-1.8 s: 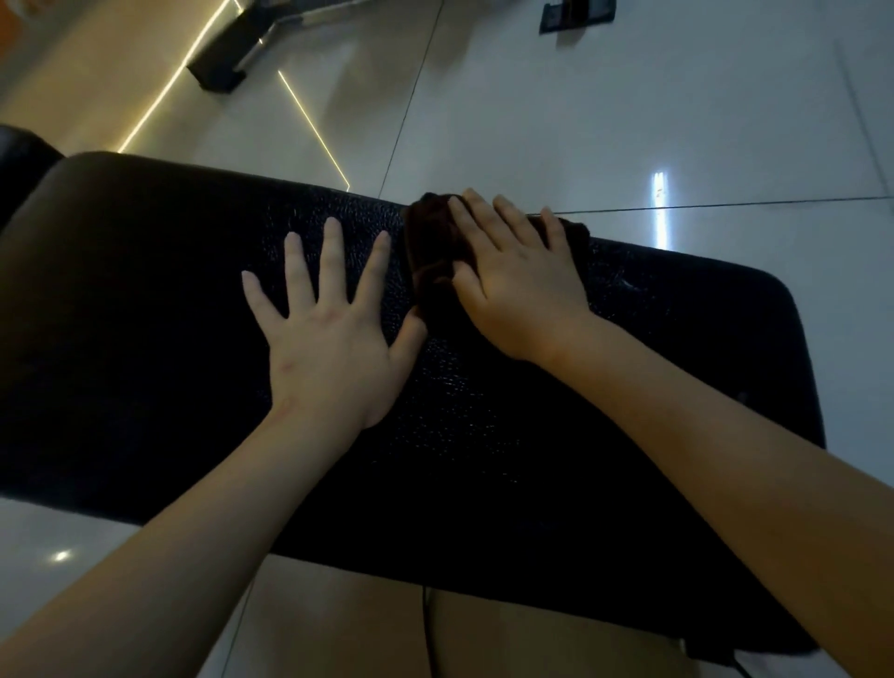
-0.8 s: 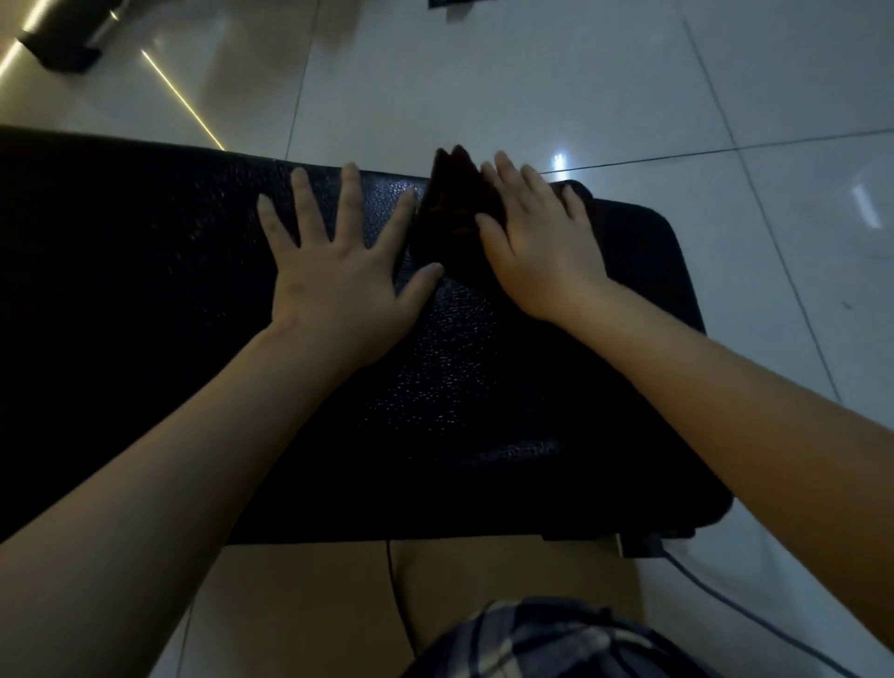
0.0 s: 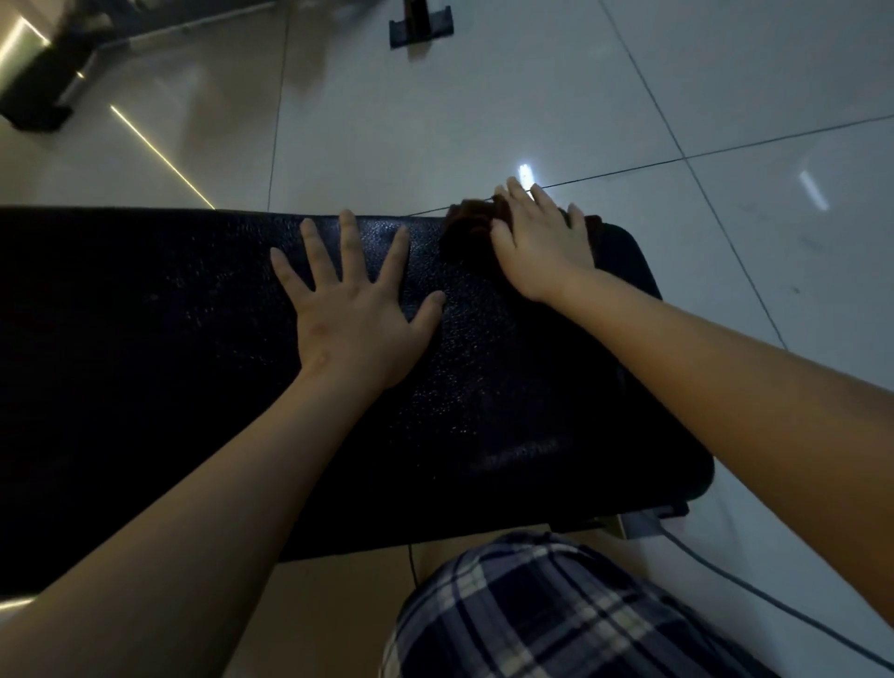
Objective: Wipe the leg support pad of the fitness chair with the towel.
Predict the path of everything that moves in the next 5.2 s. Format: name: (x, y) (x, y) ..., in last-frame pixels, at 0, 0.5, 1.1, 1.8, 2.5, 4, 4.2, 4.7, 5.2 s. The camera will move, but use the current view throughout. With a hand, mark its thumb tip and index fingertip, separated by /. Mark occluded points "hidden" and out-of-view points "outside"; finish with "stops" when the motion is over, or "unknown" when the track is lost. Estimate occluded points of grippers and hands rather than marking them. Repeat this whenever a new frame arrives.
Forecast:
dark brown towel: (506, 245) (542, 364) (572, 303) (570, 247) (575, 244) (528, 456) (607, 459) (359, 466) (520, 460)
left hand: (441, 286)/(399, 216) (442, 285)/(401, 216) (440, 287)/(401, 220) (449, 289)/(408, 220) (449, 291)/(406, 219) (361, 406)/(347, 335) (262, 438)/(240, 355) (247, 426)/(223, 349) (241, 428)/(206, 362)
right hand: (495, 221)/(498, 186) (541, 374)/(526, 309) (567, 326)/(557, 266) (569, 236)/(576, 197) (564, 229)/(576, 191) (566, 499)/(497, 451) (632, 489)/(571, 447) (382, 499)/(319, 447) (527, 488)/(466, 443)

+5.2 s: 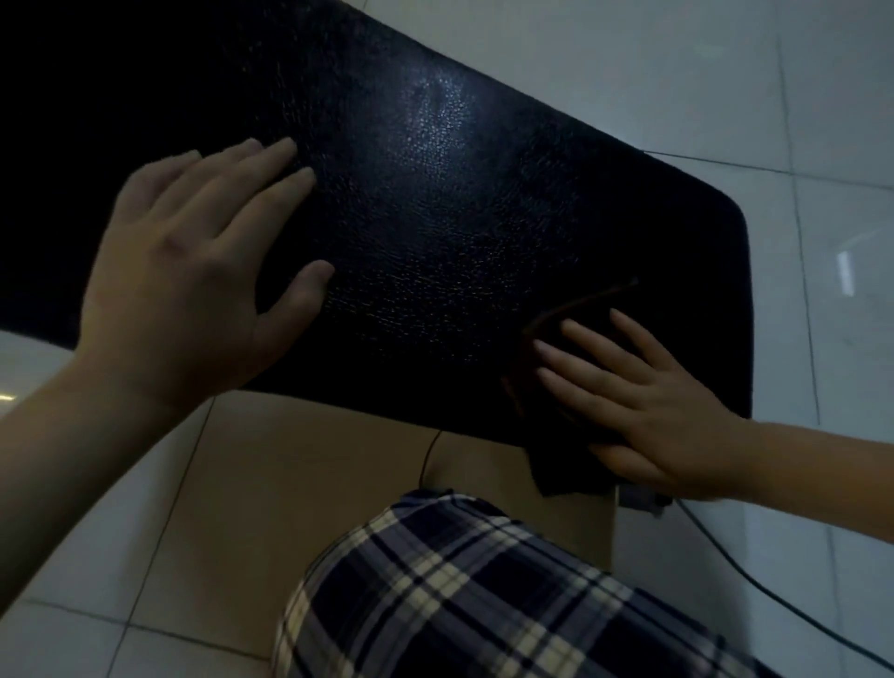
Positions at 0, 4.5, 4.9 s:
dark brown towel: (580, 391) (432, 375) (283, 363)
left hand: (322, 245)/(295, 162) (194, 410)/(195, 292) (153, 440)/(187, 285)
right hand: (575, 421)/(529, 356) (489, 457)/(454, 413) (314, 395)/(266, 366)

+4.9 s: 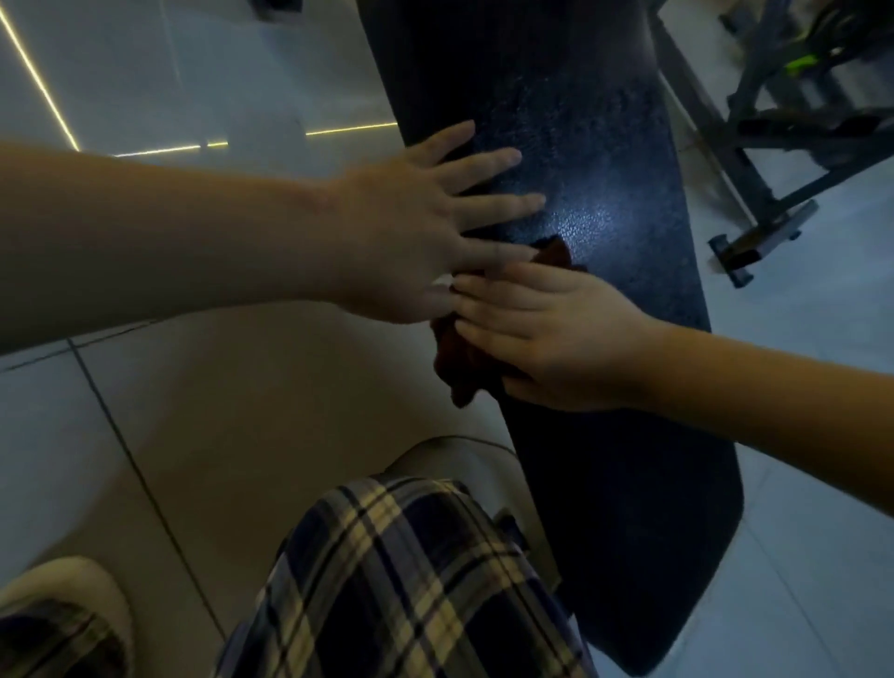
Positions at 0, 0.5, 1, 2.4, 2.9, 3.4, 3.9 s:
dark brown towel: (496, 322) (570, 463) (554, 465) outside (524, 72) outside (575, 70)
left hand: (480, 299)/(542, 240) (518, 422)/(571, 370) (501, 440)/(562, 403) (497, 36)/outside (493, 90)/outside (488, 87)/outside (490, 72)/outside
right hand: (498, 358)/(476, 311) (558, 542)/(539, 498) (546, 501)/(525, 469) outside (471, 104)/(532, 47) outside (518, 69)/outside

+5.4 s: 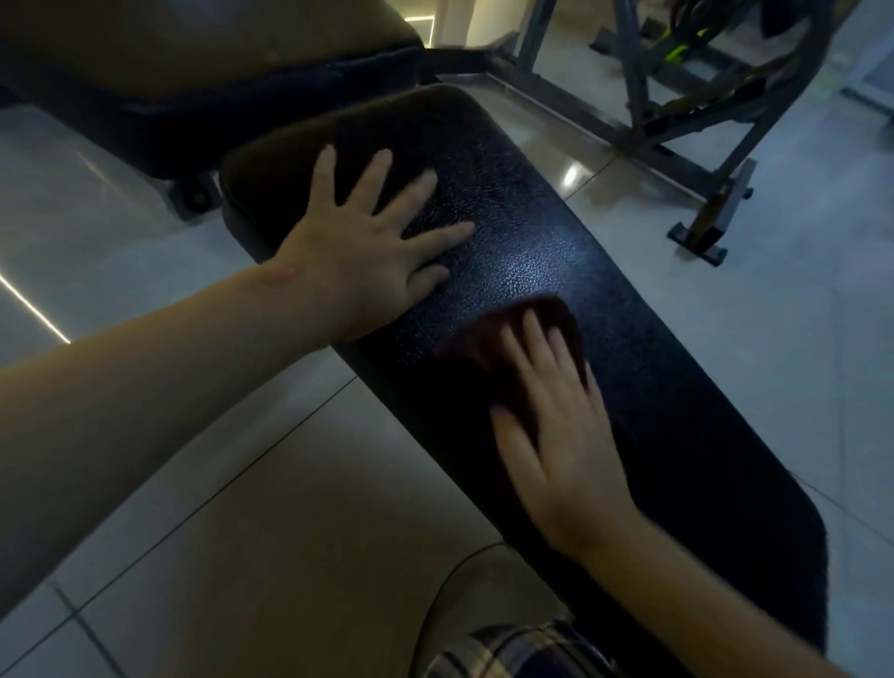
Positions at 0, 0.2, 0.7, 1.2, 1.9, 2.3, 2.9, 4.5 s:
dark brown towel: (520, 366) (532, 376) (560, 292) (597, 339) (691, 594) (694, 383) (746, 614) outside
left hand: (454, 263)/(469, 197) (466, 307)/(474, 211) (521, 325)/(497, 227) (561, 365)/(539, 263) (633, 437)/(656, 367) (670, 467)/(690, 398) (676, 463)/(698, 402) outside
right hand: (495, 412)/(499, 326) (499, 406)/(504, 319) (546, 288)/(556, 237) (593, 333)/(601, 281) (661, 614)/(674, 531) (699, 377)/(701, 357) (733, 624)/(741, 546) unknown

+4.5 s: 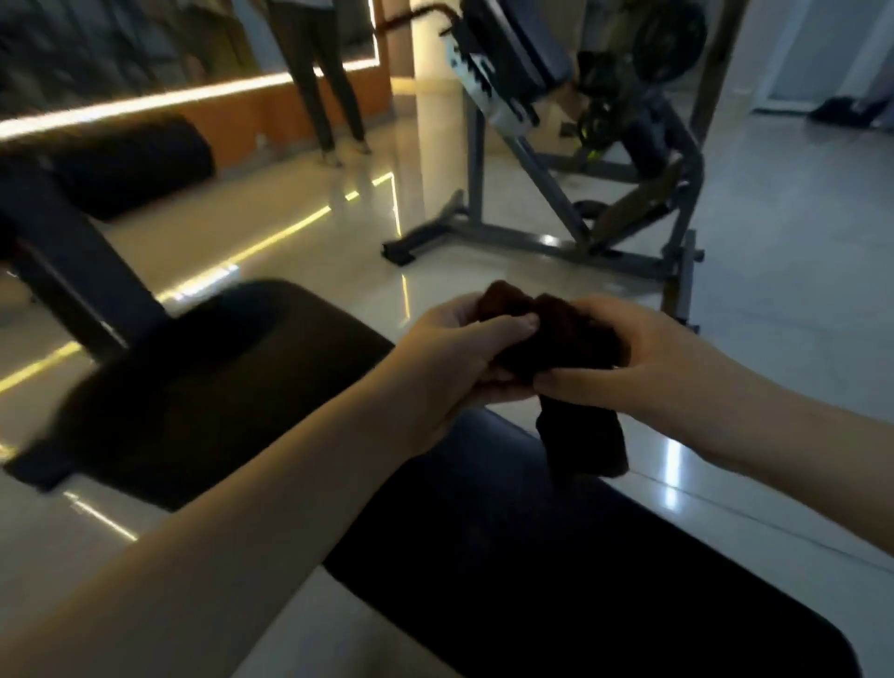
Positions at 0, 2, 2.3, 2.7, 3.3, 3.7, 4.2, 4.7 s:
dark brown towel: (562, 361) (846, 635) (738, 573) (510, 526) (494, 517) (519, 533) (449, 451) (481, 489)
left hand: (533, 323)/(539, 313) (854, 594)/(828, 579) (747, 639)/(690, 579) (457, 509)/(412, 473) (471, 632)/(393, 495) stops
right hand: (537, 393)/(530, 338) (881, 601)/outside (754, 505)/(749, 507) (542, 460)/(534, 424) (464, 587)/(438, 537) (494, 597)/(465, 549) (413, 466)/(400, 429) (450, 527)/(431, 484)

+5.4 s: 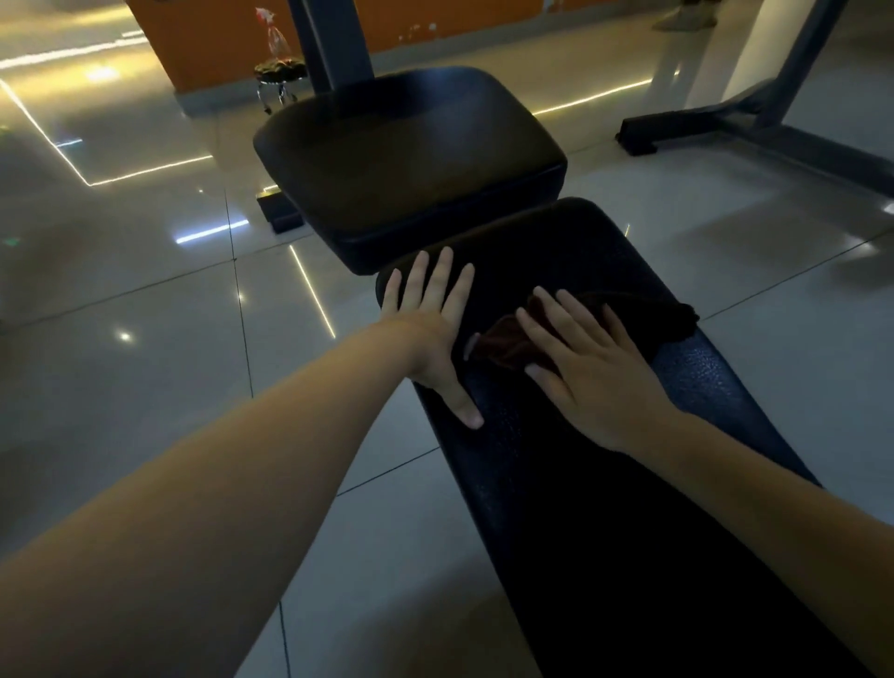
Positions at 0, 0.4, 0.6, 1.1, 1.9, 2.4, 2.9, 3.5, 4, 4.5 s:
dark brown towel: (576, 333) (556, 282) (562, 299) (561, 301) (573, 350) (565, 321) (586, 382) (606, 404) (580, 416) (530, 327)
left hand: (478, 422)/(469, 261) (490, 421)/(457, 278) (493, 425)/(453, 279) (495, 424)/(451, 281) (493, 422)/(457, 274) (495, 424)/(455, 279) (495, 426)/(456, 276) (496, 426)/(460, 275) (488, 408)/(456, 273) (521, 372)/(522, 353)
right hand: (527, 369)/(521, 319) (490, 285)/(495, 237) (507, 325)/(498, 272) (506, 324)/(495, 270) (526, 399)/(513, 341) (497, 321)/(493, 275) (568, 425)/(538, 376) (559, 469)/(541, 412) (531, 446)/(504, 407) (525, 327)/(515, 285)

